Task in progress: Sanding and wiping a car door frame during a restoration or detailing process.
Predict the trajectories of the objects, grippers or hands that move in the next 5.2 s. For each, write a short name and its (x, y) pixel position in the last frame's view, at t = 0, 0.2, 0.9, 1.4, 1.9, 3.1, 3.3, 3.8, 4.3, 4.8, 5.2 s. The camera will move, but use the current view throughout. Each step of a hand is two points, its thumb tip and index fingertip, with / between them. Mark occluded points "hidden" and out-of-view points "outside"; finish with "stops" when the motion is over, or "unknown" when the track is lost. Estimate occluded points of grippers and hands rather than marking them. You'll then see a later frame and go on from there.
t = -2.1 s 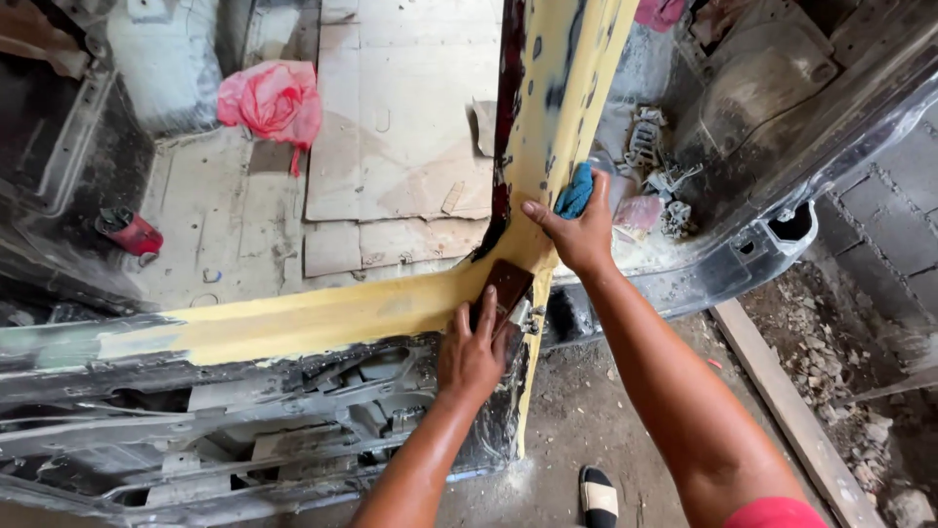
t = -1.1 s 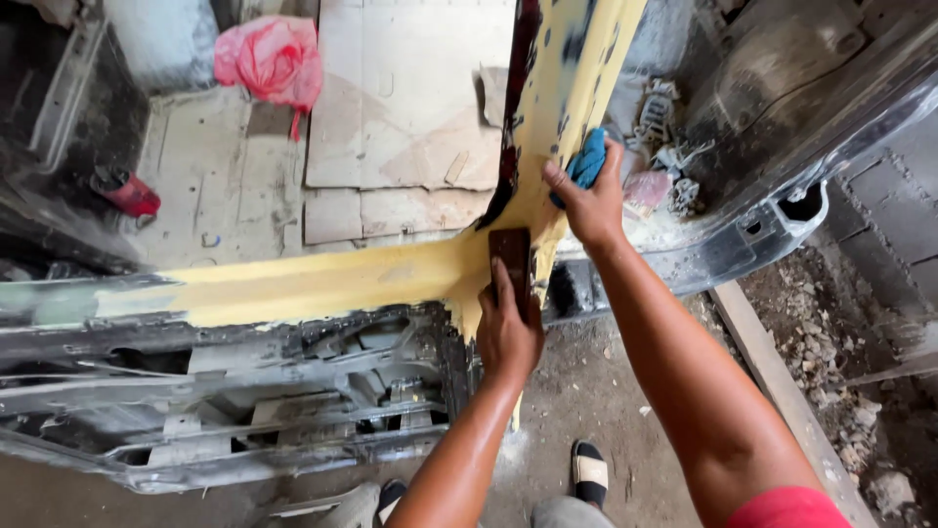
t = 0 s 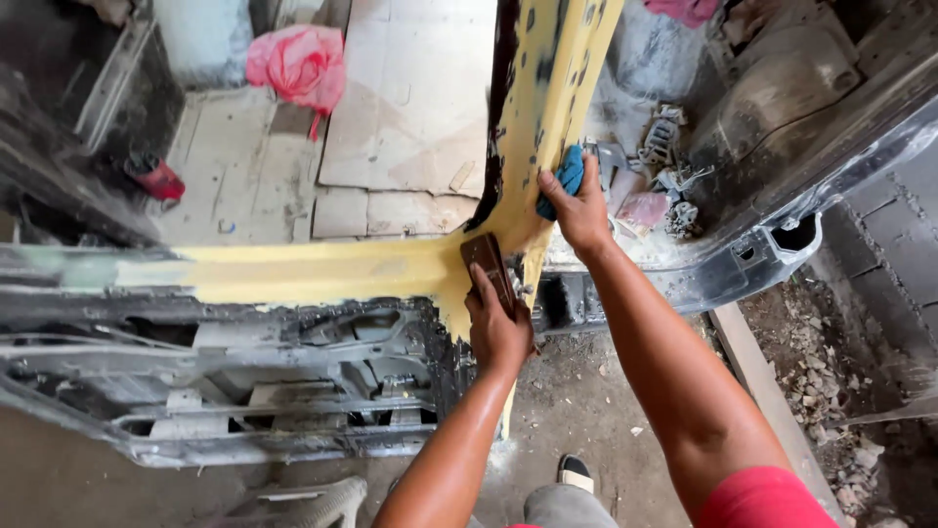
brown sanding block: (490, 273) (514, 255) (503, 253) (497, 264) (484, 282) (488, 271) (501, 257) (500, 273) (508, 243) (510, 261) (502, 264)
left hand: (520, 305)/(468, 266) (551, 278)/(485, 244) (542, 285)/(479, 245) (533, 294)/(474, 255) (517, 313)/(461, 275) (518, 306)/(467, 258) (534, 292)/(478, 243) (534, 304)/(472, 266) (542, 271)/(481, 230) (544, 282)/(483, 249) (536, 290)/(473, 254)

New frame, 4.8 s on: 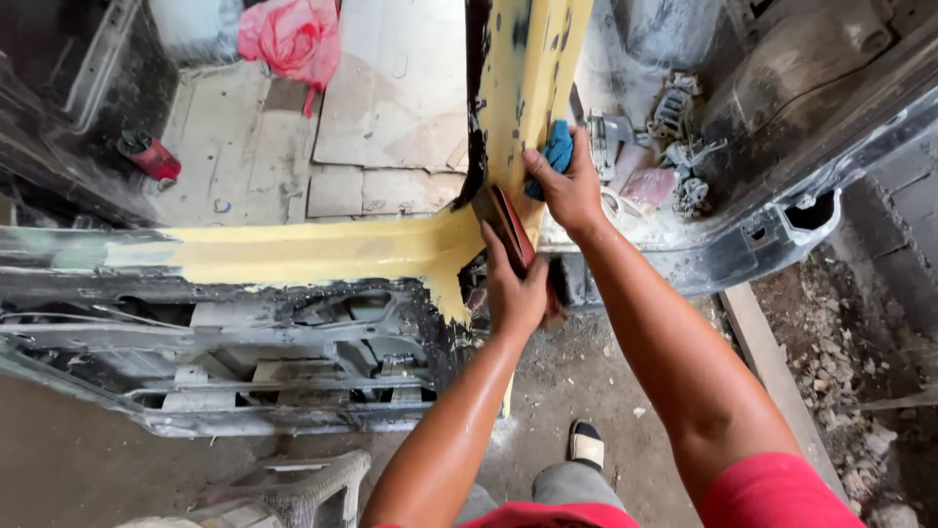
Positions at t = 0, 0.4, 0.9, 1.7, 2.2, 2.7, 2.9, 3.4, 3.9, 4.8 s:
brown sanding block: (507, 235) (499, 239) (508, 219) (511, 218) (491, 234) (500, 219) (484, 246) (491, 238) (489, 242) (472, 257)
left hand: (542, 256)/(479, 222) (534, 265)/(470, 228) (542, 231)/(475, 204) (543, 234)/(479, 199) (523, 264)/(466, 220) (541, 245)/(473, 208) (519, 278)/(461, 235) (523, 276)/(469, 223) (517, 272)/(465, 224) (500, 291)/(447, 239)

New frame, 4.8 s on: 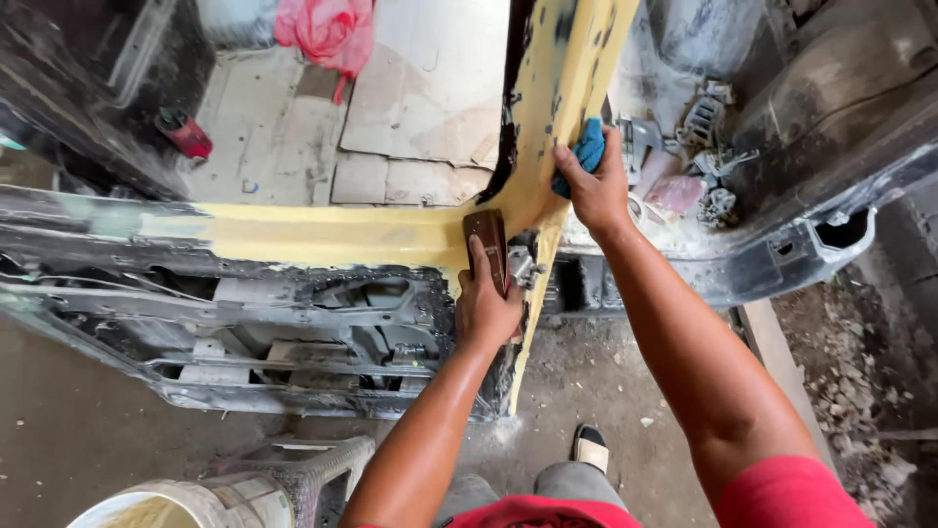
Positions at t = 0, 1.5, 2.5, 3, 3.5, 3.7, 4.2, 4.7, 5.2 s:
brown sanding block: (488, 254) (483, 245) (482, 241) (449, 267) (443, 272) (445, 270) (445, 265) (447, 266) (437, 271)
blue cloth: (583, 153) (565, 162) (566, 242) (487, 267) (477, 287) (475, 289) (475, 285) (478, 282) (471, 278)
left hand: (514, 290)/(465, 235) (487, 288)/(469, 218) (481, 282)/(476, 211) (453, 314)/(437, 239) (450, 319)/(427, 248) (455, 318)/(428, 246) (441, 297)/(427, 245) (441, 299)/(430, 249) (440, 310)/(424, 253)
right hand: (558, 147)/(580, 132) (541, 157)/(566, 142) (560, 240)/(569, 233) (479, 256)/(469, 256) (477, 257)/(466, 250) (480, 252)/(467, 247) (482, 245)/(469, 245) (486, 240)/(473, 241) (458, 269)/(466, 243)

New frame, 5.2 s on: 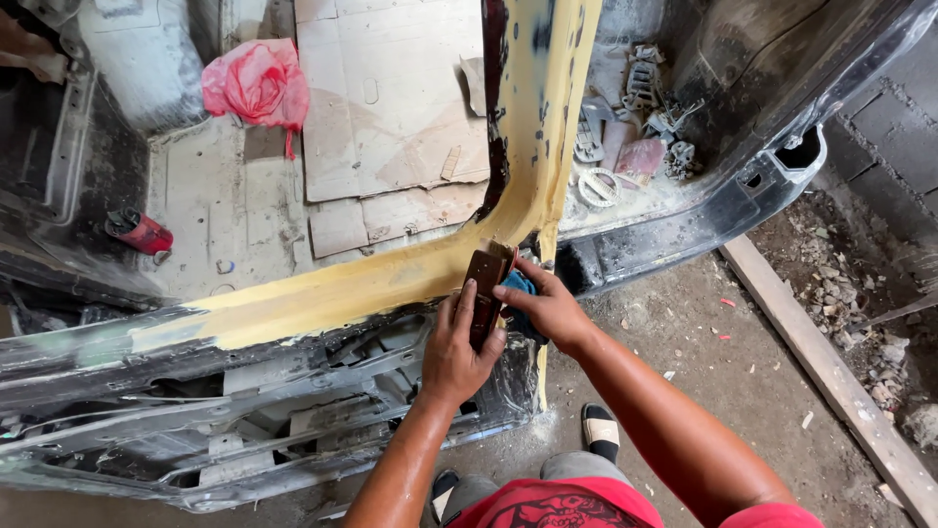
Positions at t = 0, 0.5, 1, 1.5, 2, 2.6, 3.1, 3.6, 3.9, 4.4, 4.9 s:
brown sanding block: (484, 292) (501, 256) (506, 254) (498, 244) (499, 243) (499, 234) (491, 238) (487, 242) (494, 239) (491, 227) (479, 241)
blue cloth: (517, 289) (532, 251) (537, 242) (530, 245) (547, 172) (555, 179) (554, 181) (557, 179) (557, 178) (553, 179) (564, 162)
left hand: (499, 330)/(468, 279) (515, 295)/(489, 244) (518, 290)/(492, 237) (502, 288)/(485, 228) (503, 283)/(485, 224) (498, 275)/(487, 215) (482, 277)/(480, 220) (479, 282)/(475, 226) (489, 276)/(483, 219) (490, 264)/(484, 206) (474, 282)/(468, 219)
right hand: (504, 285)/(499, 256) (510, 252)/(521, 224) (513, 237)/(534, 219) (502, 247)/(527, 246) (513, 170)/(542, 144) (527, 178)/(544, 140) (531, 178)/(553, 142) (534, 177)/(550, 139) (534, 178)/(547, 142) (530, 180)/(550, 142) (532, 171)/(573, 135)

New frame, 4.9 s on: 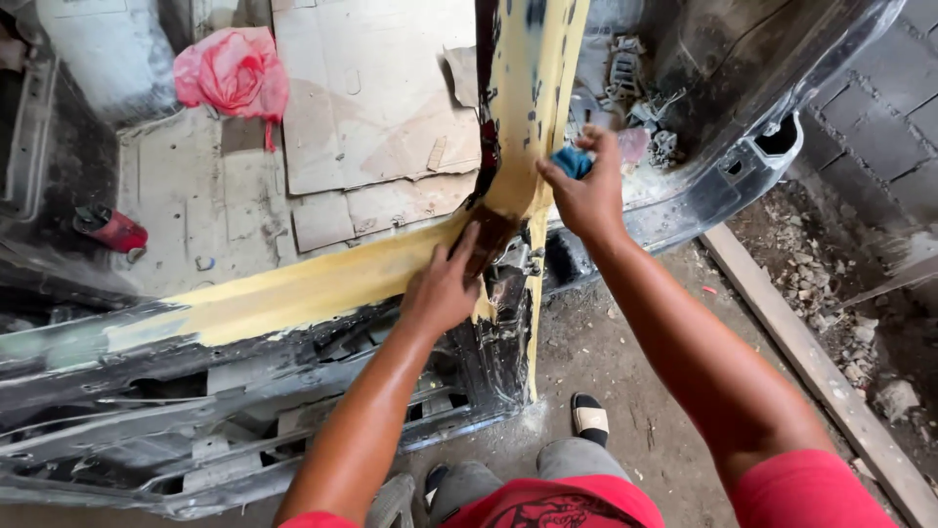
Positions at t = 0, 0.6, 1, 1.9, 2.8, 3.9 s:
brown sanding block: (481, 245) (415, 269) (430, 278) (467, 240) (502, 189) (505, 186)
blue cloth: (572, 161) (468, 209) (491, 166) (504, 180) (547, 135) (545, 135)
left hand: (476, 288)/(469, 221) (442, 289)/(392, 241) (452, 298)/(406, 251) (488, 274)/(442, 224) (528, 220)/(476, 171) (537, 213)/(479, 167)
right hand: (539, 171)/(581, 133) (473, 254)/(466, 236) (519, 193)/(486, 171) (509, 211)/(503, 195) (536, 104)/(532, 92) (534, 103)/(531, 89)

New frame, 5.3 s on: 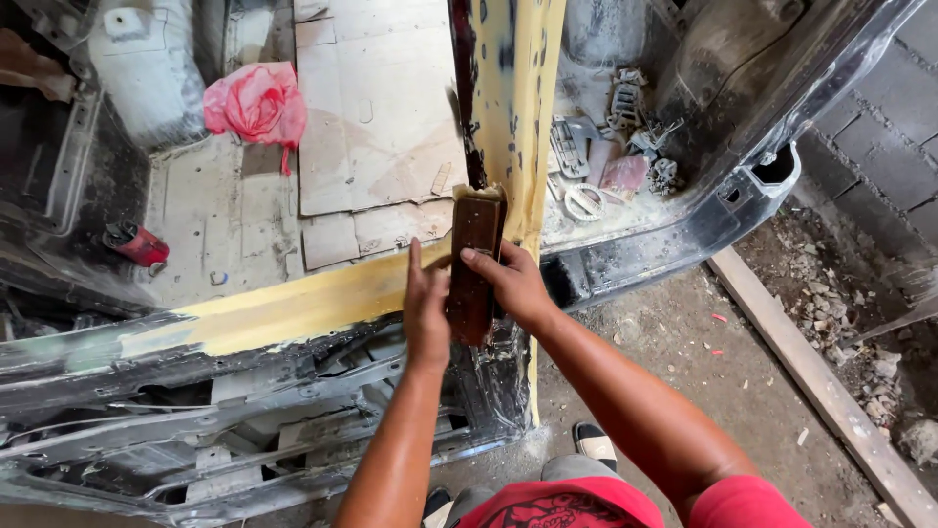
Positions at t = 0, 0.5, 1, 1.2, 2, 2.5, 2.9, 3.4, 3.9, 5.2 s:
brown sanding block: (475, 264) (461, 276) (504, 242) (536, 238) (545, 164) (544, 194) (541, 197) (540, 194) (543, 162) (541, 187)
blue cloth: hidden hidden hidden (495, 260) (468, 242) (467, 240) (467, 240) (465, 239) (466, 239) (493, 202)
left hand: (439, 273)/(414, 240) (433, 272)/(470, 265) (505, 262)/(493, 251) (513, 260)/(504, 235) (471, 254)/(456, 229) (474, 249)/(456, 228) (473, 251)/(455, 229) (471, 247)/(453, 226) (471, 250)/(452, 229) (499, 221)/(485, 197)
right hand: (469, 253)/(465, 246) (453, 266)/(462, 239) (474, 262)/(518, 210) (519, 233)/(545, 195) (527, 168)/(569, 128) (527, 198)/(562, 161) (523, 201)/(558, 162) (519, 203)/(557, 163) (524, 170)/(563, 130) (525, 193)/(559, 156)

